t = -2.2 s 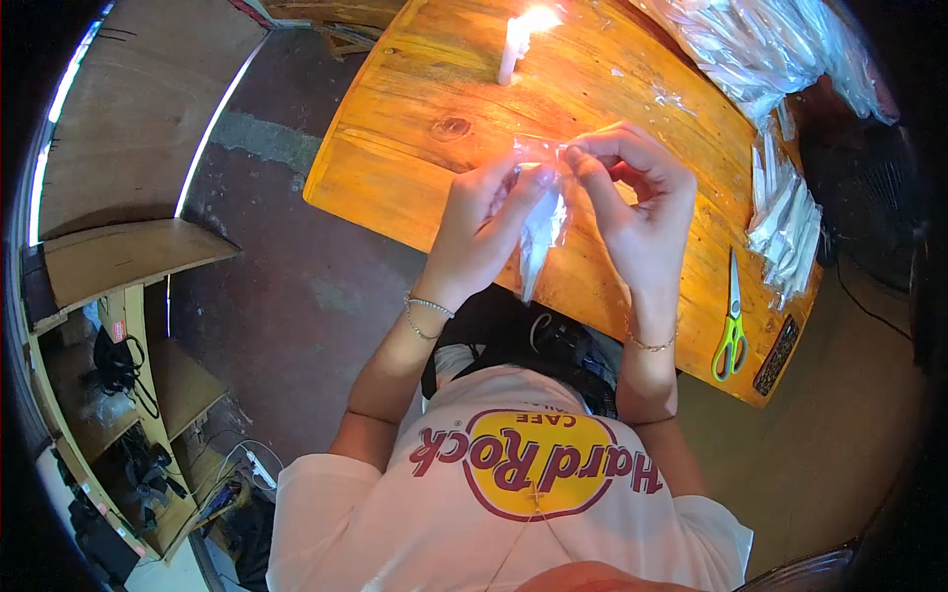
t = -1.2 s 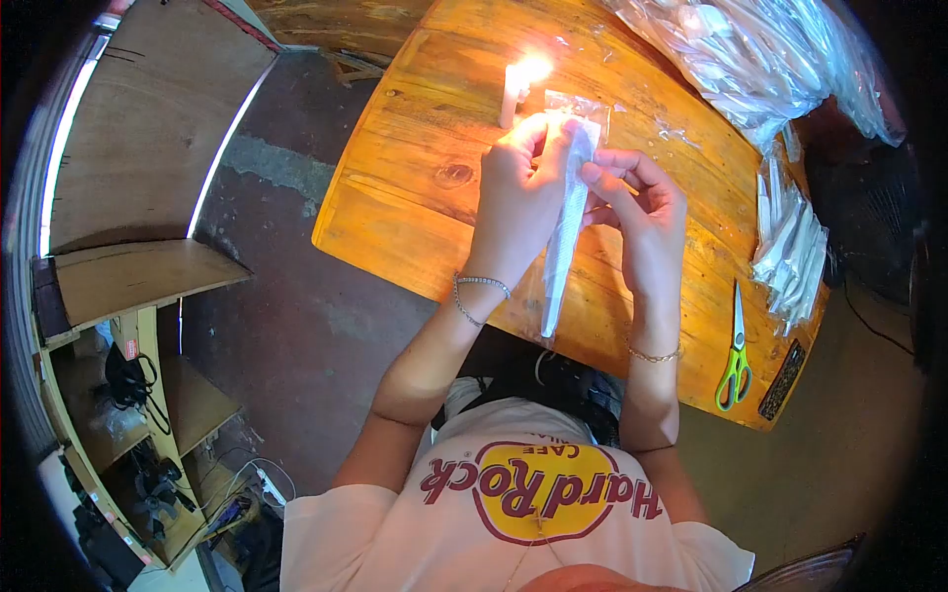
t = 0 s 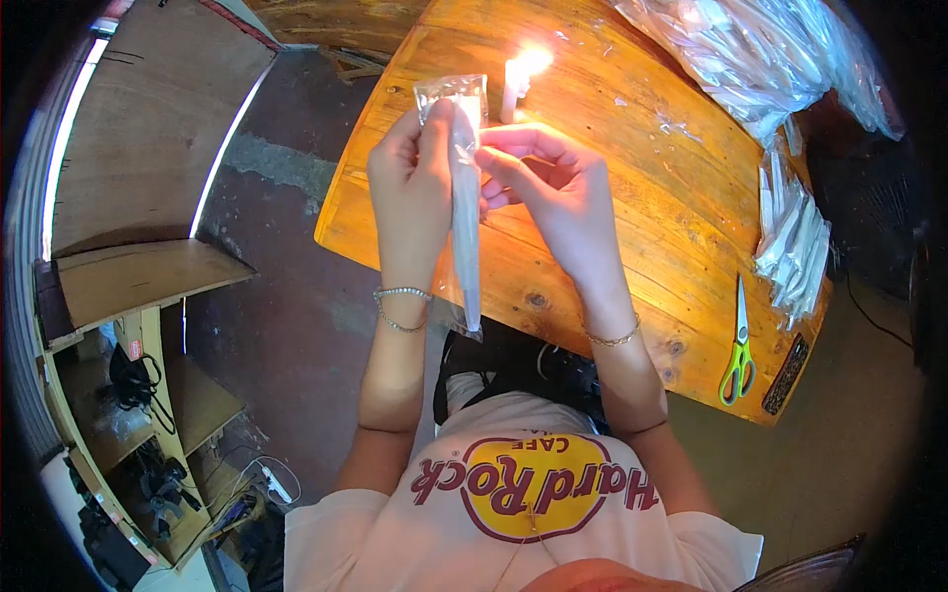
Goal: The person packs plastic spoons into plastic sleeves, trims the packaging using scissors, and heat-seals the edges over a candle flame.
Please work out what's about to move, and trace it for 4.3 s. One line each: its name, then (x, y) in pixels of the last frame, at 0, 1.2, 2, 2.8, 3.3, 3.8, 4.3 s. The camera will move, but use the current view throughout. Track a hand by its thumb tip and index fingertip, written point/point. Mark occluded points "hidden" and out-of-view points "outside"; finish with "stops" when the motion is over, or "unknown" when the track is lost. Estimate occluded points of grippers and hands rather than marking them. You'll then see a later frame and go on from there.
white plastic spoon and napkin in clear sleeve: (465, 207) (504, 190) (578, 195) (533, 276) (603, 307) (623, 351) (626, 365)
left hand: (442, 108)/(461, 140) (481, 101)/(488, 109) (574, 109)/(578, 122) (530, 227)/(536, 217) (627, 346)/(644, 230) (668, 359)/(682, 314) (670, 376)/(690, 338)
right hand: (485, 155)/(479, 149) (512, 154)/(505, 136) (598, 159)/(595, 139) (546, 277)/(561, 236) (660, 334)/(730, 294) (763, 320)/(768, 307) (786, 319)/(789, 307)

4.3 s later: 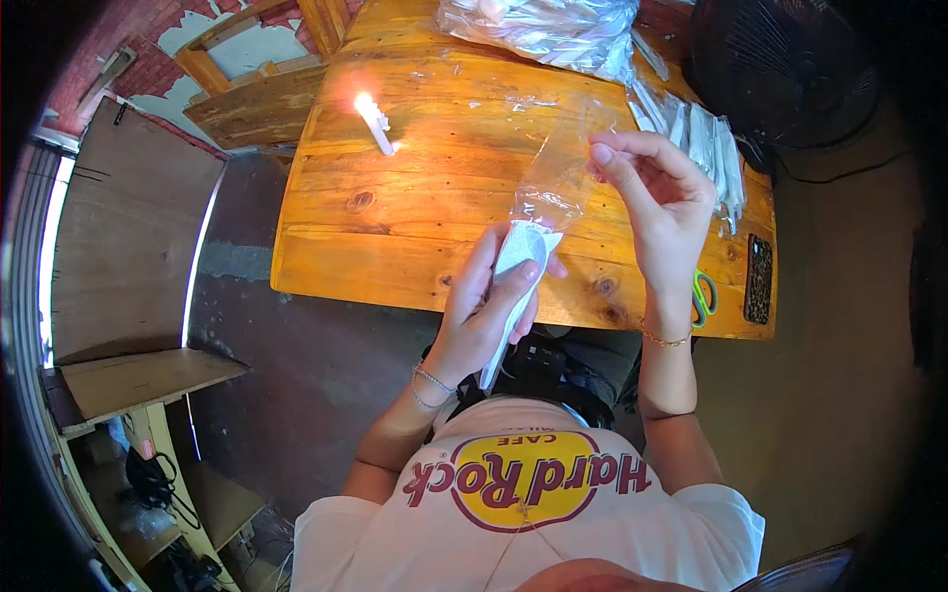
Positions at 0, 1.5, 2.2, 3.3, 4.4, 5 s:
white plastic spoon and napkin in clear sleeve: (517, 289) (702, 141) (688, 132) hidden hidden hidden
white plastic cutlery in clear sleeve: hidden hidden hidden hidden outside (513, 242)
left hand: (527, 260)/(540, 228) (544, 272)/(556, 268) (517, 256)/(527, 251) (517, 267)/(522, 264) (558, 209)/(564, 179) (512, 193)/(524, 198)
right hand: (603, 155)/(599, 145) (746, 178)/(751, 171) (692, 166)/(697, 157) outside (795, 50)/(779, 36) (761, 169)/(771, 165)

